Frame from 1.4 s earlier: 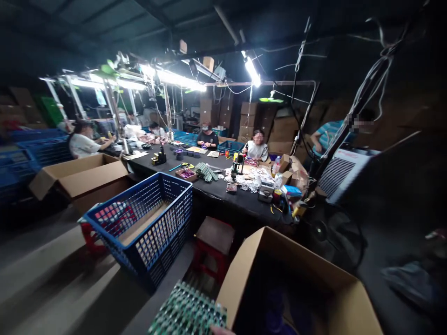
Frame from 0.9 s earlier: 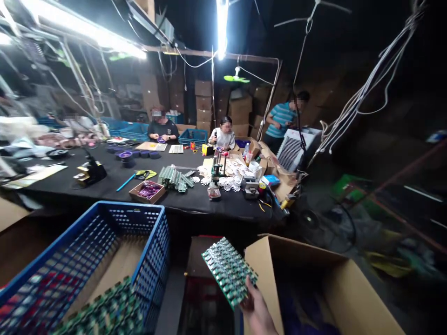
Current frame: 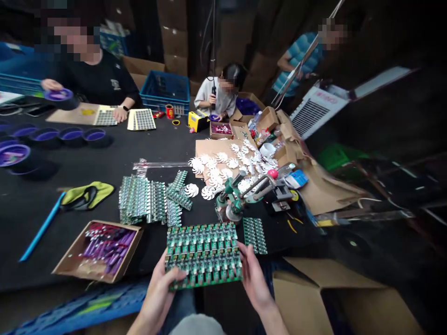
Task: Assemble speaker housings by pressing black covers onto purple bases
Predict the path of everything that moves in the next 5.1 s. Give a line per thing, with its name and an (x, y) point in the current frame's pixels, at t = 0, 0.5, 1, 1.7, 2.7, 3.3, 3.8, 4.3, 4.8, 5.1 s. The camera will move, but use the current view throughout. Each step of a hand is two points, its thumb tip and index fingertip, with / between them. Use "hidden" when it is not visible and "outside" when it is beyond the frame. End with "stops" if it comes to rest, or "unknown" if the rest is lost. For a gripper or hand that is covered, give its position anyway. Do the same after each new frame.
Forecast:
green circuit board panel: (204, 254) (194, 234) (222, 249) (200, 236) (244, 234) hidden hidden hidden (216, 266) (212, 258)
yellow-handled pliers: (293, 221) (293, 221) (293, 221) (293, 221) (293, 221) (293, 221) (293, 221) (294, 222) (281, 261) (237, 267)
left hand: (187, 269)/(180, 241) (183, 219)/(181, 215) (169, 239)/(196, 227) (200, 211)/(204, 230) (240, 208)/(241, 203) unknown
right hand: (249, 246)/(234, 241) (231, 215)/(228, 218) (242, 219)/(234, 213) (236, 215)/(223, 221) (243, 211)/(236, 219) (256, 215)/(253, 216) (297, 223)/(296, 222) (294, 222)/(298, 220) (281, 261)/(273, 248) (248, 277)/(229, 251)

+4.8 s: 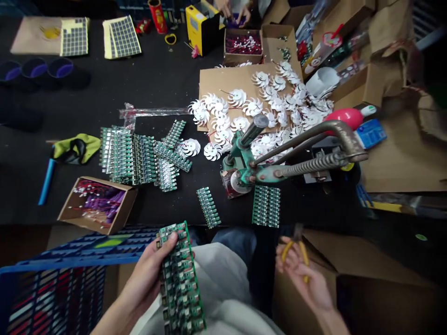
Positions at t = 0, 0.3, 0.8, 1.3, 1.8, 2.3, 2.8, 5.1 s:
green circuit board panel: (180, 279) (152, 300) (87, 333) outside outside outside outside (118, 281)
yellow-handled pliers: (295, 249) (224, 265) (197, 267) (186, 266) (189, 271) (196, 268) hidden (185, 261)
left hand: (184, 234)/(187, 238) (155, 248)/(165, 251) (58, 282)/(110, 255) (7, 297)/(77, 275) outside/(52, 247) outside/(53, 224) outside/(52, 242) (94, 227)/(115, 220)
right hand: (297, 265)/(288, 241) outside/(203, 265) outside/(152, 286) outside outside/(119, 304) outside/(152, 292) unknown

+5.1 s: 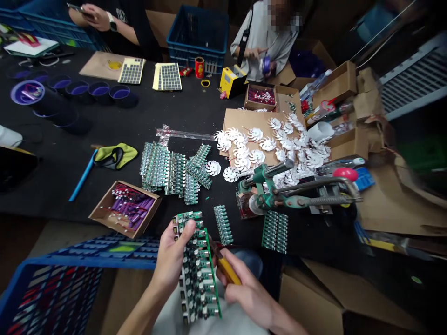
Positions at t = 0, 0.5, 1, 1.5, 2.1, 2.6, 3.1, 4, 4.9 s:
green circuit board panel: (197, 266) (198, 266) (185, 249) (181, 217) (182, 219) (183, 227) (185, 224) (180, 218) (172, 213)
yellow-handled pliers: (223, 265) (223, 266) (215, 236) (215, 206) (209, 202) (216, 231) (208, 237) (205, 239) (207, 223)
left hand: (195, 221)/(196, 220) (194, 227)/(193, 230) (180, 219)/(181, 222) (194, 215)/(190, 211) (200, 216)/(198, 211) (190, 233)/(188, 233) (195, 235)/(189, 231) (184, 227)/(180, 222) (181, 221)/(175, 217)
right hand: (230, 300)/(214, 271) (230, 292)/(218, 273) (216, 254)/(211, 244) (213, 209)/(214, 203) (206, 203)/(205, 200) (217, 240)/(211, 231) (207, 251)/(202, 245) (208, 256)/(198, 242) (208, 230)/(209, 221)

